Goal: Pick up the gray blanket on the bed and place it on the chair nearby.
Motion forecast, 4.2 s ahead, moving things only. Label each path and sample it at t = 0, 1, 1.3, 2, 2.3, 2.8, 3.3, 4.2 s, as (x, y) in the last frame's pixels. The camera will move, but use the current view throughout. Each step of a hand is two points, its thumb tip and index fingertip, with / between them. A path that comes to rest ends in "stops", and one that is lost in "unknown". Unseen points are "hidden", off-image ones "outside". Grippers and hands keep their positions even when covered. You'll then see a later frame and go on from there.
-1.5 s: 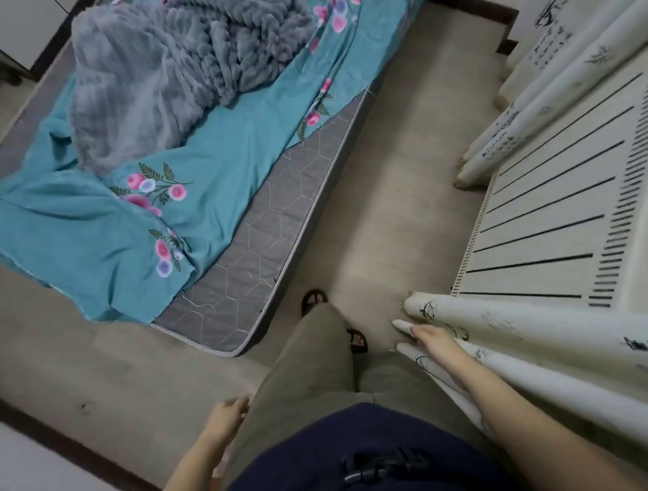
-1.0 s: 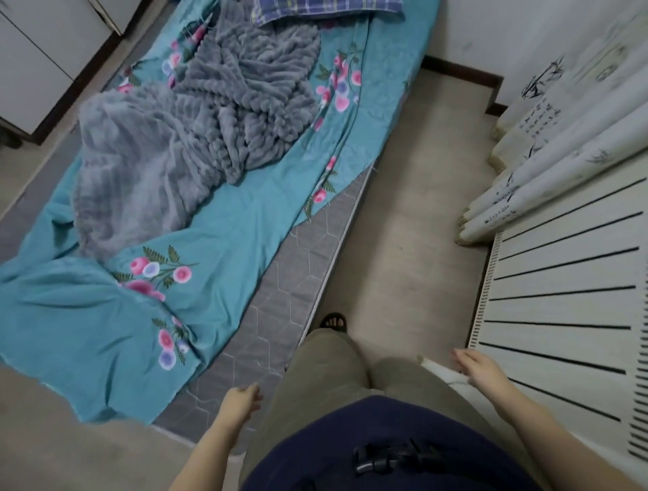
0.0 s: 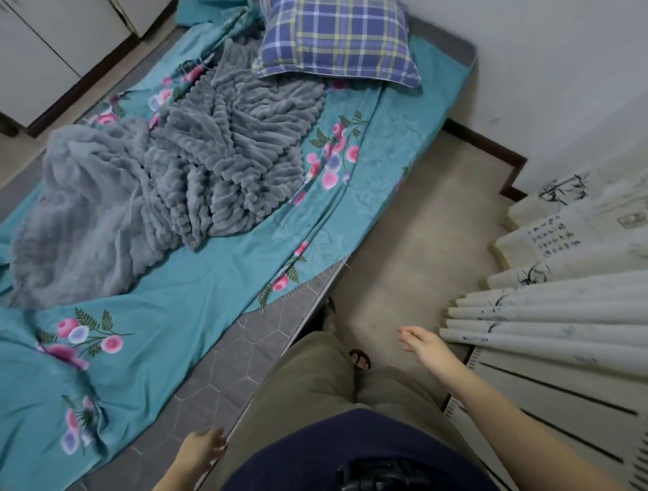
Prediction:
gray plush blanket: (182, 177) (182, 177) (182, 177) (187, 178) (197, 178) (183, 177) (175, 242) (212, 268)
left hand: (223, 438)/(227, 450) (231, 207)/(240, 210) (250, 218)/(257, 218) (268, 168)/(253, 177) (237, 165)/(226, 153) (158, 157)/(130, 152) (152, 280)/(153, 272) (170, 301)/(168, 300)
right hand: (403, 334)/(397, 332) (317, 173)/(314, 174) (245, 178)/(232, 174) (225, 175)/(223, 167) (276, 138)/(225, 122) (181, 48)/(167, 38) (187, 219)/(139, 238) (191, 298)/(207, 299)

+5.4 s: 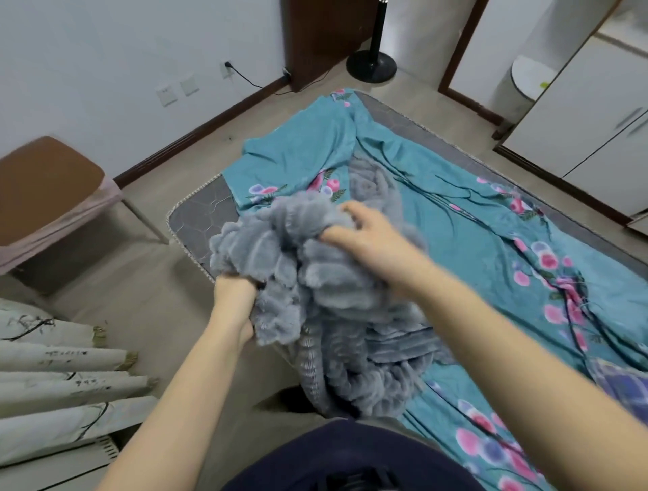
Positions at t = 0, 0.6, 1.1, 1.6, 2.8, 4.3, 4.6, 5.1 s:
gray plush blanket: (329, 294) (346, 290) (354, 258) (356, 202) (245, 289) (55, 192) outside outside
left hand: (266, 255)/(264, 251) (300, 281)/(289, 276) (304, 213)/(326, 230) (242, 242)/(245, 238) (204, 340)/(220, 314) outside outside outside
right hand: (317, 234)/(319, 227) (312, 361)/(317, 299) (384, 297)/(440, 275) (456, 136)/(428, 131) (197, 317)/(197, 305) (94, 141)/(81, 139) outside (35, 98)/(30, 104)

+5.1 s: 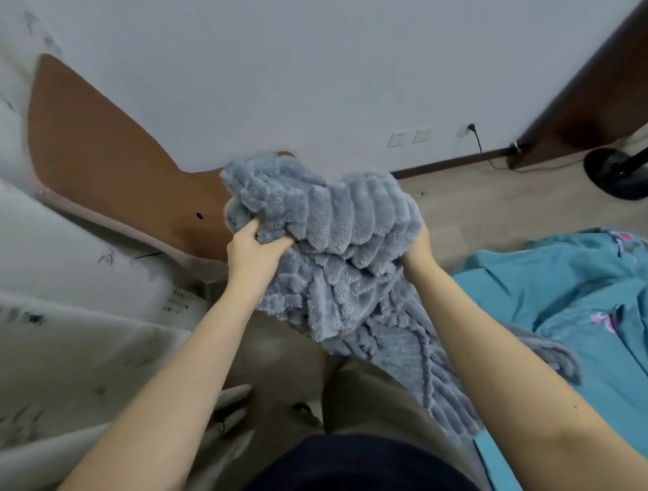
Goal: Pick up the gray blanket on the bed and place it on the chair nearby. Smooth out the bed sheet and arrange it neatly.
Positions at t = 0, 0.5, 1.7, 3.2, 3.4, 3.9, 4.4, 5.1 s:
gray plush blanket: (334, 263) (449, 268) (440, 268) (221, 141) (223, 156) (218, 151) (234, 156) (270, 197)
left hand: (293, 231)/(279, 215) (429, 253)/(420, 237) (411, 255)/(409, 248) (211, 160)/(205, 152) (224, 187)/(219, 183) (219, 185)/(219, 181) (236, 220)/(245, 194) (329, 312)/(339, 326)
right hand: (391, 213)/(384, 220) (455, 311)/(451, 303) (448, 305)/(444, 306) (273, 158)/(274, 163) (271, 166)/(285, 168) (246, 189)/(238, 182) (272, 217)/(262, 199) (384, 459)/(381, 460)

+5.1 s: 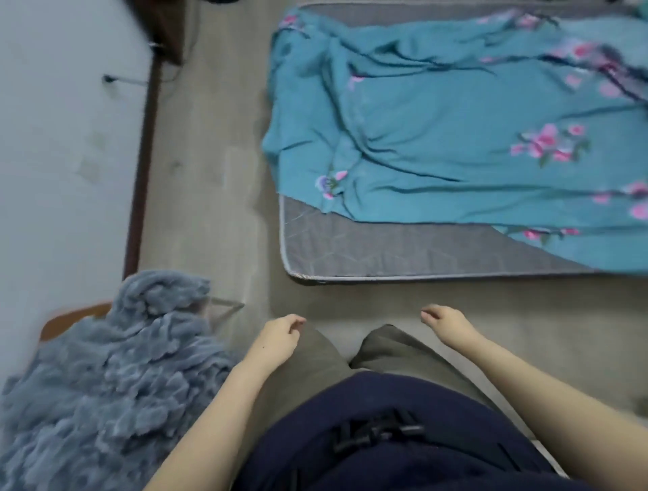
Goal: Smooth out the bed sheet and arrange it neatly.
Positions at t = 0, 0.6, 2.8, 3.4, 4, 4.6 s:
left hand: (288, 334)/(304, 324) (396, 304)/(403, 304) outside outside outside outside
right hand: (422, 316)/(421, 316) (532, 433)/(521, 443) outside outside outside outside

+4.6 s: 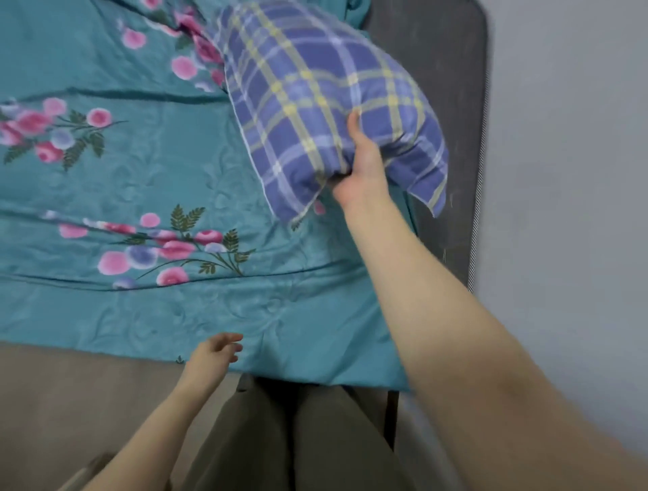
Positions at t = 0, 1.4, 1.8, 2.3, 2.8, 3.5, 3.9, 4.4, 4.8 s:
teal floral bed sheet: (152, 192) (312, 278) (316, 279) (318, 269) (332, 256) (348, 249) (323, 262) (306, 277) (313, 276)
blue plaid pillow: (324, 101) (361, 158) stops
left hand: (230, 349)/(242, 343) (298, 382)/(297, 377) (304, 395)/(301, 388) (273, 292)/(259, 278) (294, 292)/(277, 257) (305, 290)/(293, 265) (274, 380)/(267, 365) (296, 409)/(291, 401) (308, 366)/(310, 356)
right hand: (346, 113)/(321, 120) (437, 342)/(442, 341) (453, 386)/(456, 389) (416, 234)/(419, 231) (474, 199)/(471, 196) (443, 295)/(465, 285) (429, 381)/(437, 387) (465, 406)/(467, 410) (433, 331)/(441, 308)

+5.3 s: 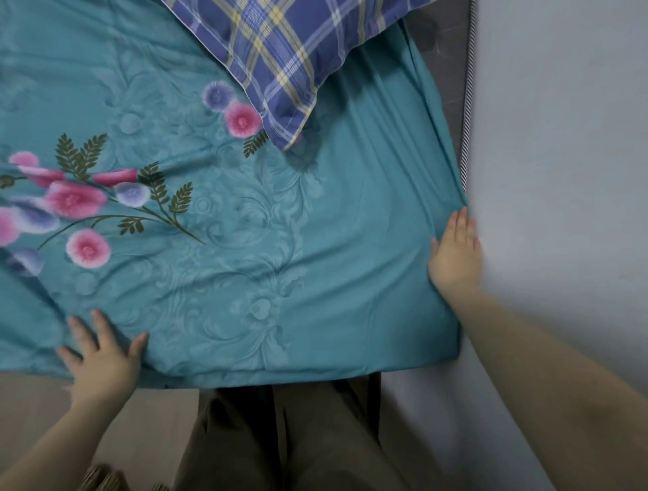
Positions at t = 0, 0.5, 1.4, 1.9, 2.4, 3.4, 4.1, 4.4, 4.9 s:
teal floral bed sheet: (213, 223) (212, 221) (221, 219) (232, 226) (246, 218) (220, 222) (148, 239) (109, 250) (37, 244)
left hand: (147, 335)/(100, 312) (118, 391)/(123, 396) (296, 377)/(301, 314) (307, 333)/(310, 308) (289, 298)/(286, 254) (251, 330)/(231, 279) (142, 401)/(121, 360) (71, 367)/(29, 388) (44, 426)/(41, 433)
right hand: (436, 239)/(457, 213) (466, 312)/(463, 298) (370, 300)/(396, 251) (449, 150)/(448, 142) (440, 146)/(461, 137) (427, 363)/(448, 343) (421, 360)/(441, 351) (230, 371)/(223, 330) (192, 381)/(174, 334)

